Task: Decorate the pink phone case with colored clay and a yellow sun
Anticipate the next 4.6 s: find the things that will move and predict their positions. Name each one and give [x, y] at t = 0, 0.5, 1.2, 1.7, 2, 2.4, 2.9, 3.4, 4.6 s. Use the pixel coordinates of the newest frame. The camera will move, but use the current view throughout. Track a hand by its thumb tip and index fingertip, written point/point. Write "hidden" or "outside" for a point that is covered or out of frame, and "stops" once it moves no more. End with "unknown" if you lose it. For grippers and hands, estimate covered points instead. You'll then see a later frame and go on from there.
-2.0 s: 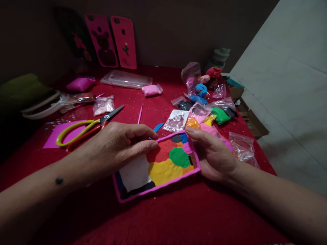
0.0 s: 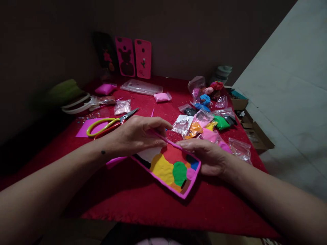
pink phone case covered in colored clay: [166, 162] [172, 136] [176, 135] [176, 132] [177, 134] [176, 137] [176, 139] [174, 132] [170, 148]
left hand: [165, 143]/[172, 132] [145, 102]/[147, 106] [169, 137]/[166, 133] [167, 134]/[166, 132] [169, 134]/[167, 134] [160, 119]/[161, 126] [160, 118]/[162, 123] [157, 115]/[157, 117] [148, 112]/[151, 109]
right hand: [181, 149]/[179, 150] [182, 142]/[176, 130] [188, 132]/[180, 122] [190, 123]/[176, 122] [187, 125]/[175, 123] [187, 127]/[175, 123] [186, 127]/[173, 125] [191, 127]/[180, 126] [197, 139]/[188, 138]

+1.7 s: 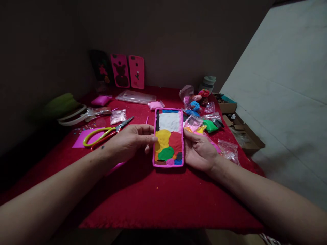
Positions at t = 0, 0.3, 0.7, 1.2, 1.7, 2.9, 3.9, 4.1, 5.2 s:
pink phone case covered in colored clay: [169, 137] [170, 139] [169, 141] [168, 143] [166, 138] [163, 152] [164, 159] [164, 158] [162, 161]
left hand: [161, 139]/[160, 138] [162, 139]/[160, 139] [154, 126]/[154, 132] [153, 125]/[155, 129] [151, 123]/[150, 125] [142, 121]/[145, 118] [161, 142]/[165, 147] [161, 144]/[166, 143] [170, 143]/[166, 146]
right hand: [181, 128]/[168, 128] [178, 130]/[167, 129] [178, 132]/[167, 129] [177, 132]/[165, 130] [182, 132]/[172, 131] [186, 142]/[179, 142] [178, 153]/[170, 150] [178, 153]/[166, 146] [177, 160]/[172, 155]

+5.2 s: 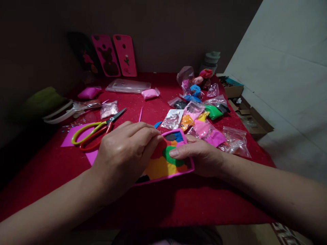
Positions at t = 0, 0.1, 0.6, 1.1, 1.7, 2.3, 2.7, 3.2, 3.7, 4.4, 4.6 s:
pink phone case covered in colored clay: [154, 158] [153, 160] [153, 161] [153, 162] [153, 166] [154, 167] [153, 167] [151, 168] [153, 174] [154, 173] [159, 146]
left hand: [163, 135]/[160, 140] [164, 136]/[160, 140] [170, 140]/[167, 142] [175, 141]/[174, 140] [178, 143]/[179, 141] [181, 143]/[181, 141] [181, 144]/[182, 141] [149, 124]/[149, 139] [159, 144]/[148, 153] [156, 140]/[147, 147] unknown
right hand: [171, 157]/[166, 149] [170, 158]/[166, 152] [171, 162]/[168, 155] [173, 165]/[168, 157] [172, 168]/[170, 161] [173, 170]/[171, 161] [171, 170]/[166, 159] [173, 163]/[160, 156] [175, 156]/[165, 152] [179, 144]/[164, 143] [193, 115]/[167, 122]

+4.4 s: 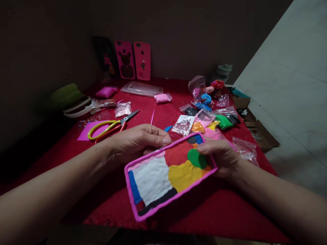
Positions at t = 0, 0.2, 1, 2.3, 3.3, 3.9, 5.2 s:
pink phone case covered in colored clay: [170, 175] [175, 149] [185, 143] [186, 144] [182, 151] [183, 151] [183, 179]
right hand: [197, 149]/[179, 146] [212, 123]/[183, 127] [189, 141]/[182, 129] [186, 143]/[179, 130] [186, 153]/[177, 139] [188, 151]/[181, 136] [183, 141]/[183, 138]

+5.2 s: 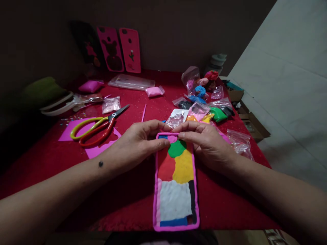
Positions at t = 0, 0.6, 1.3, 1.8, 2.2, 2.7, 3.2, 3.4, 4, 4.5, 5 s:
left hand: [177, 141]/[176, 133] [174, 143]/[176, 137] [173, 143]/[176, 140] [175, 143]/[175, 135] [176, 145]/[177, 135] [171, 140]/[172, 137] [168, 137]/[169, 140] [168, 137]/[168, 140] [169, 138]/[168, 138] [170, 137]/[175, 135] [170, 138]/[178, 132]
right hand: [175, 136]/[175, 133] [174, 134]/[176, 135] [175, 135]/[177, 136] [172, 134]/[175, 136] [168, 136]/[173, 141] [173, 140]/[175, 132] [169, 136]/[172, 138] [170, 136]/[172, 137] [173, 134]/[173, 133] [177, 141]/[176, 130] [179, 145]/[174, 130]

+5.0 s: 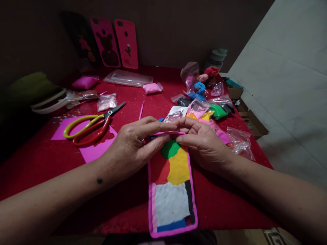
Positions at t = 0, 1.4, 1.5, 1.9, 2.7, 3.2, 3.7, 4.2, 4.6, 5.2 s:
pink phone case covered in colored clay: [171, 180] [172, 165] [172, 165] [171, 167] [171, 167] [167, 173] [168, 176] [167, 175] [166, 177] [166, 180]
left hand: [168, 137]/[177, 130] [158, 123]/[162, 124] [157, 121]/[159, 126] [165, 127]/[166, 125] [165, 129]/[166, 126] [176, 130]/[173, 125] [181, 134]/[179, 136] [179, 134]/[176, 141] [179, 136]/[178, 142] [177, 140]/[172, 144]
right hand: [177, 144]/[173, 128] [178, 138]/[175, 121] [178, 139]/[175, 121] [177, 140]/[172, 122] [184, 129]/[176, 119] [176, 129]/[169, 122] [178, 130]/[174, 127] [178, 130]/[178, 132] [175, 130]/[177, 132] [175, 132]/[180, 136]

